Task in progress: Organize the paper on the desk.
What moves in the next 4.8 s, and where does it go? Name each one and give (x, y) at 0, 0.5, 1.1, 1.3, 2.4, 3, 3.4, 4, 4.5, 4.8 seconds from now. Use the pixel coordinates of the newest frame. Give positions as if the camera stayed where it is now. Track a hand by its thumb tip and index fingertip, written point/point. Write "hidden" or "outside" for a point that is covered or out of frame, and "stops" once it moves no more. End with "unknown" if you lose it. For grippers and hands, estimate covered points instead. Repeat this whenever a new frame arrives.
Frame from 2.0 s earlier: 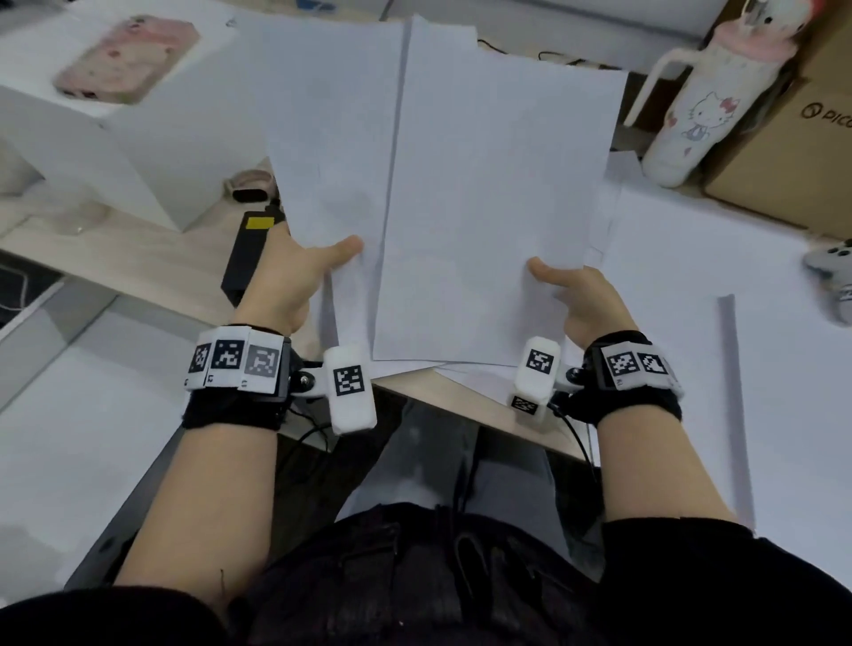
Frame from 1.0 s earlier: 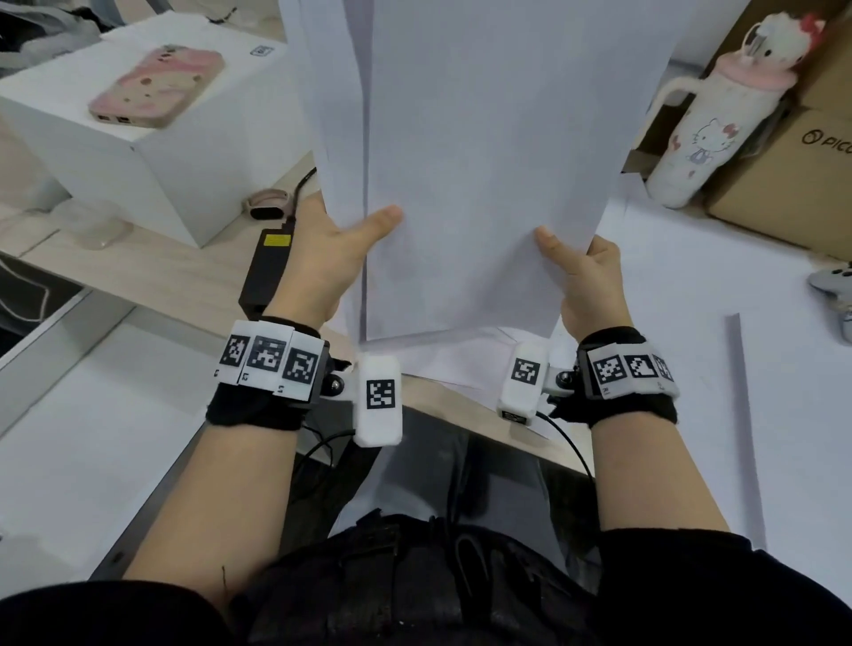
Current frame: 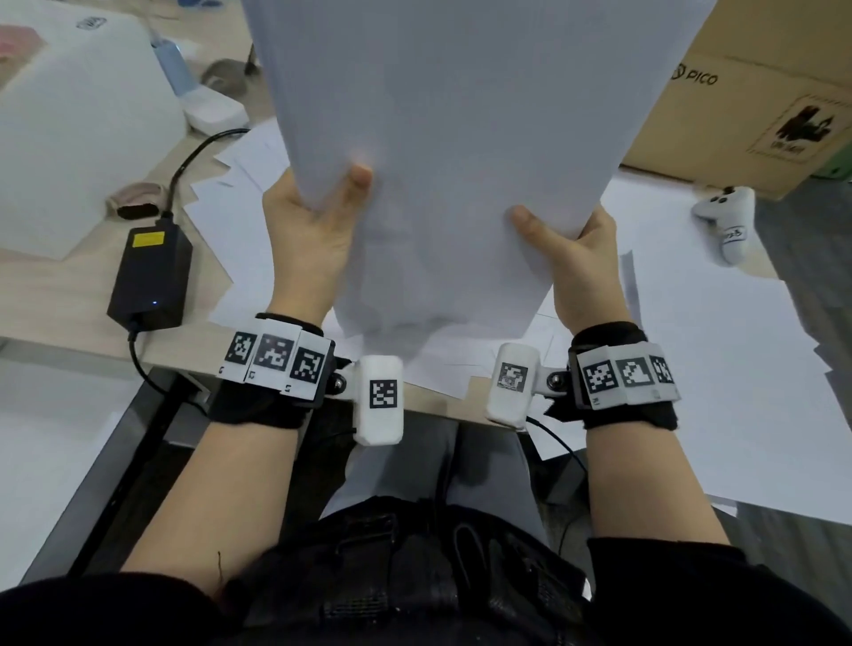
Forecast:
sheaf of white paper: (459, 140) (472, 145) (474, 153) (448, 153) (428, 249) (422, 238) (420, 237) (358, 212) (299, 133) (337, 116)
left hand: (367, 151)/(360, 171) (339, 162)/(363, 176) (336, 199)/(357, 216) (313, 192)/(334, 209) (305, 291)/(284, 261) (246, 245)/(196, 236) (271, 281)/(277, 272) (196, 260)/(203, 245) (184, 196)/(207, 186) (230, 155)/(231, 148)
right hand: (512, 216)/(527, 188) (494, 245)/(502, 225) (487, 259)/(497, 232) (481, 242)/(492, 228) (460, 284)/(473, 279) (453, 274)/(468, 271) (452, 270)/(472, 267) (414, 257)/(419, 252) (389, 204)/(388, 210) (434, 184)/(431, 179)

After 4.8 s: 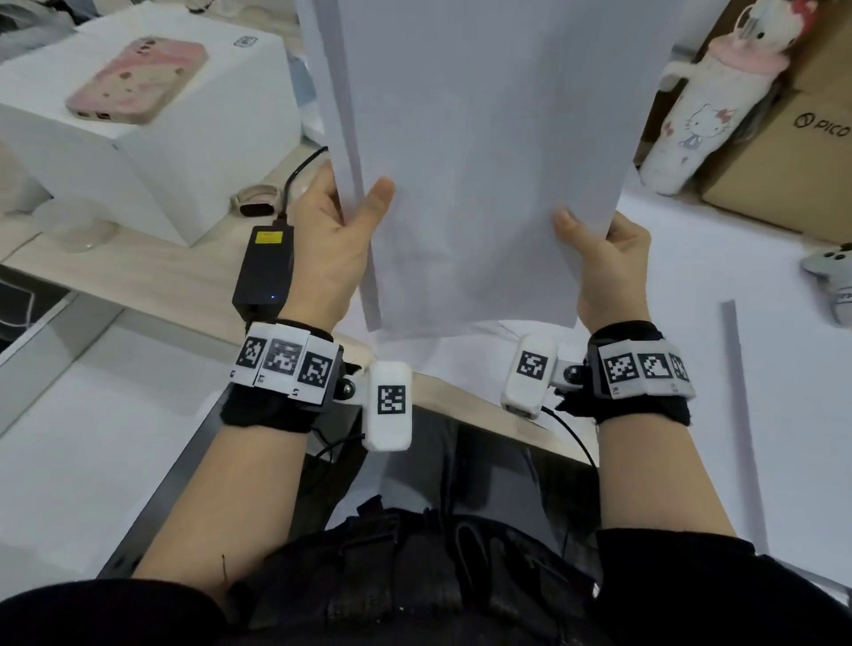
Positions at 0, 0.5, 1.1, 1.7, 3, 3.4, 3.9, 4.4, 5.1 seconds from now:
sheaf of white paper: (479, 147) (580, 168) (578, 177) (559, 180) (521, 220) (517, 220) (458, 253) (454, 239) (508, 201)
left hand: (381, 175)/(376, 168) (466, 203)/(458, 199) (458, 194)/(465, 195) (457, 217)/(451, 205) (441, 215)/(436, 208) (404, 204)/(399, 188) (375, 285)/(362, 272) (390, 275)/(379, 245) (391, 233)/(370, 198)
right hand: (554, 216)/(554, 211) (620, 250)/(649, 232) (585, 264)/(597, 244) (566, 269)/(576, 258) (558, 248)/(579, 252) (553, 247)/(572, 253) (506, 278)/(525, 275) (502, 281)/(512, 276) (542, 248)/(550, 231)

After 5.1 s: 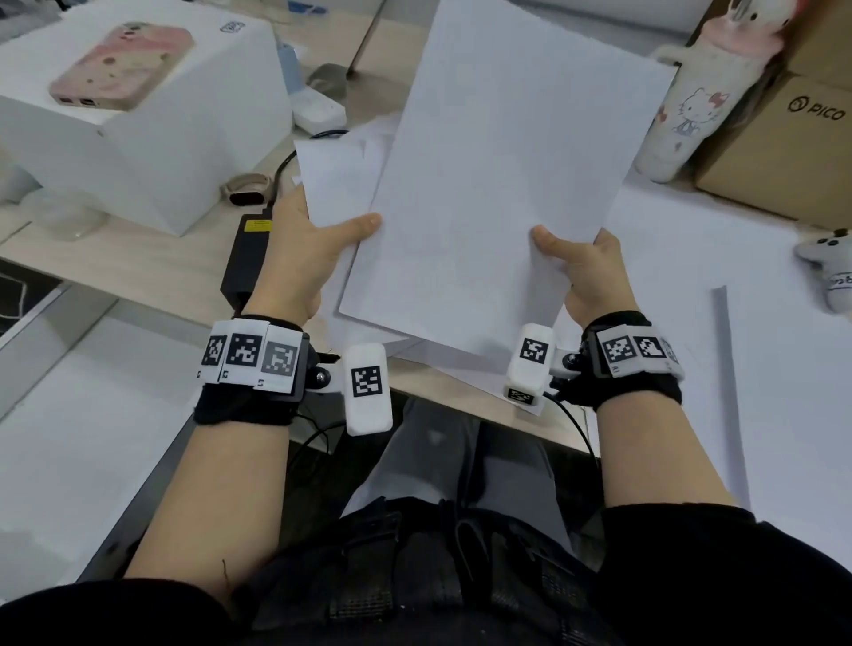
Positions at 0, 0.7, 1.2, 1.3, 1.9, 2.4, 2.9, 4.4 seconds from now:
sheaf of white paper: (495, 187) (559, 139) (563, 154) (570, 157) (582, 161) (584, 172) (577, 199) (804, 427)
left hand: (377, 219)/(356, 184) (455, 193)/(433, 152) (478, 213)/(439, 152) (481, 208)/(452, 162) (467, 179)/(479, 216) (487, 198)/(478, 195) (500, 265)/(496, 242) (759, 448)/(744, 435)
right hand: (530, 235)/(538, 217) (617, 222)/(629, 204) (616, 248)/(618, 231) (606, 250)/(613, 232) (626, 240)/(633, 228) (595, 274)/(607, 249) (604, 305)/(610, 288) outside

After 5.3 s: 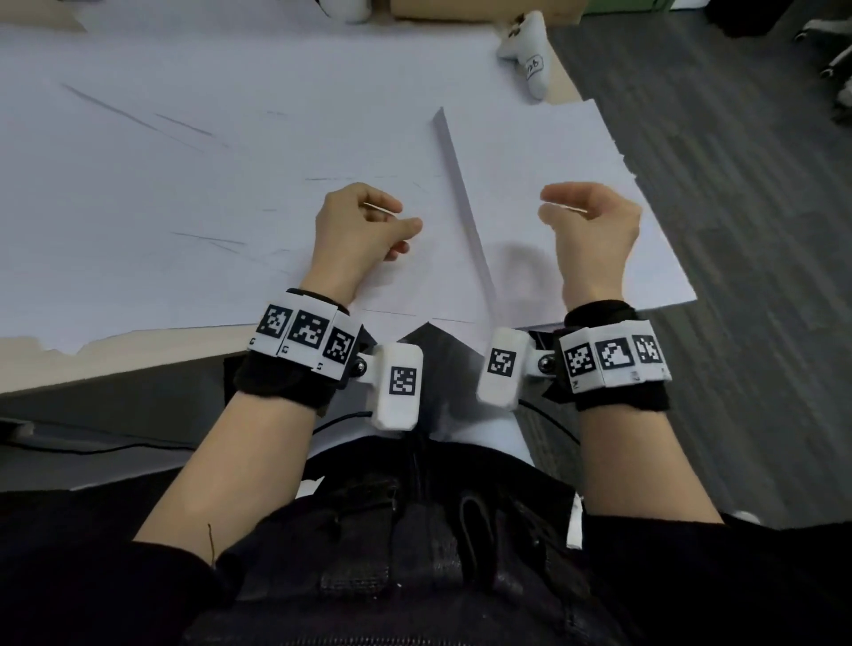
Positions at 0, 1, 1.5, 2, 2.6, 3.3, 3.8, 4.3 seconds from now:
sheaf of white paper: hidden (158, 40) (161, 26) (163, 28) (119, 16) outside outside (143, 162)
left hand: (419, 221)/(399, 208) (175, 157)/(127, 141) (198, 95)/(198, 122) (194, 74)/(171, 90) (180, 102)/(169, 91) (76, 51)/(69, 30) outside (44, 194)/(46, 177)
right hand: (545, 215)/(541, 192) (237, 149)/(245, 131) (255, 154)/(253, 100) (245, 148)/(265, 96) (230, 160)/(254, 109) (208, 90)/(271, 113) outside (253, 127)/(270, 122)

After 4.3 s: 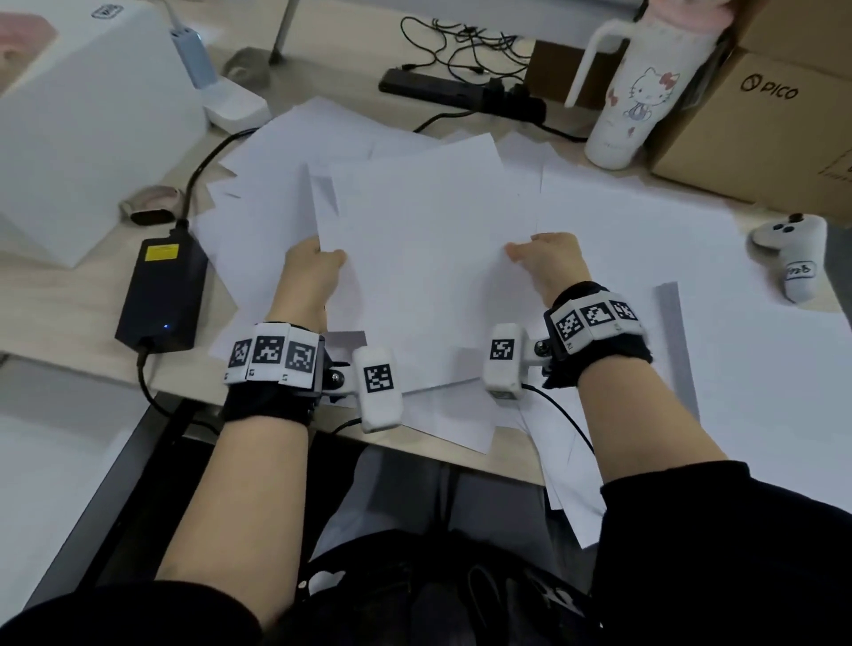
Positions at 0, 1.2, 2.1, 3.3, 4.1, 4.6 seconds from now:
sheaf of white paper: (423, 260) (424, 188) (514, 182) (467, 181) (431, 281) (429, 283)
left hand: (340, 259)/(354, 252) (348, 240)/(351, 211) (365, 154)/(383, 158) (343, 233)/(335, 227) (314, 313)/(232, 301) (324, 311)/(235, 296)
right hand: (507, 247)/(518, 242) (495, 226)/(513, 215) (600, 227)/(612, 202) (502, 259)/(509, 253) (482, 308)/(497, 304) (480, 307)/(495, 304)

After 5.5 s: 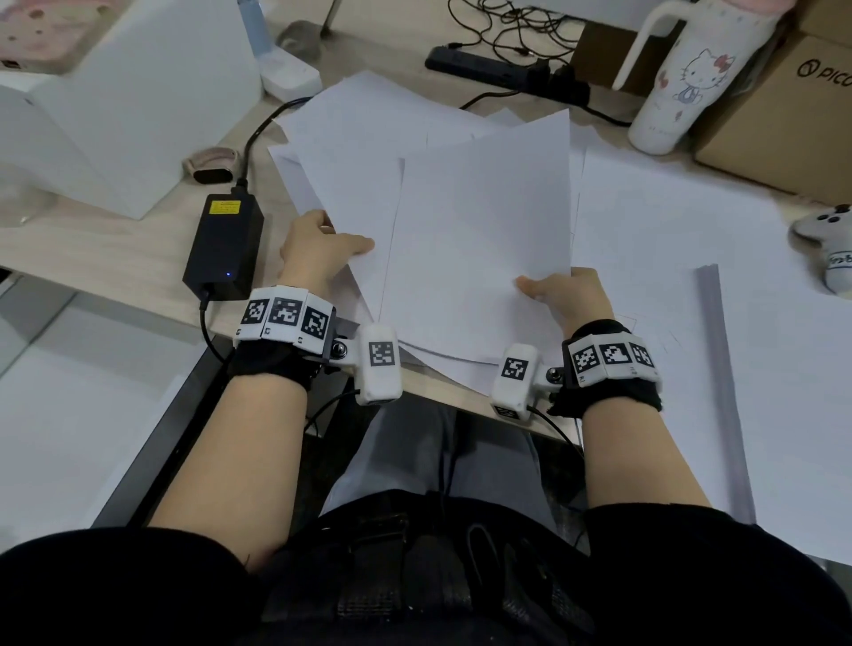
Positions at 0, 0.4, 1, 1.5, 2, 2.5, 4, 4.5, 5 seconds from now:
sheaf of white paper: (477, 246) (479, 248) (488, 233) (479, 196) (395, 122) (372, 148) (441, 94) (408, 136) (390, 101)
left hand: (379, 243)/(352, 232) (384, 223)/(369, 221) (326, 187)/(308, 216) (288, 153)/(276, 182) (289, 138)/(290, 128) (266, 148)/(278, 156) (212, 119)/(245, 118) (209, 76)/(246, 98) (270, 87)/(249, 37)
right hand: (519, 280)/(532, 283) (517, 280)/(532, 285) (531, 278)/(551, 282) (512, 258)/(517, 257) (450, 188)/(449, 187) (424, 203)/(426, 186) (510, 155)/(534, 128) (485, 211)/(495, 173) (468, 178)/(476, 156)

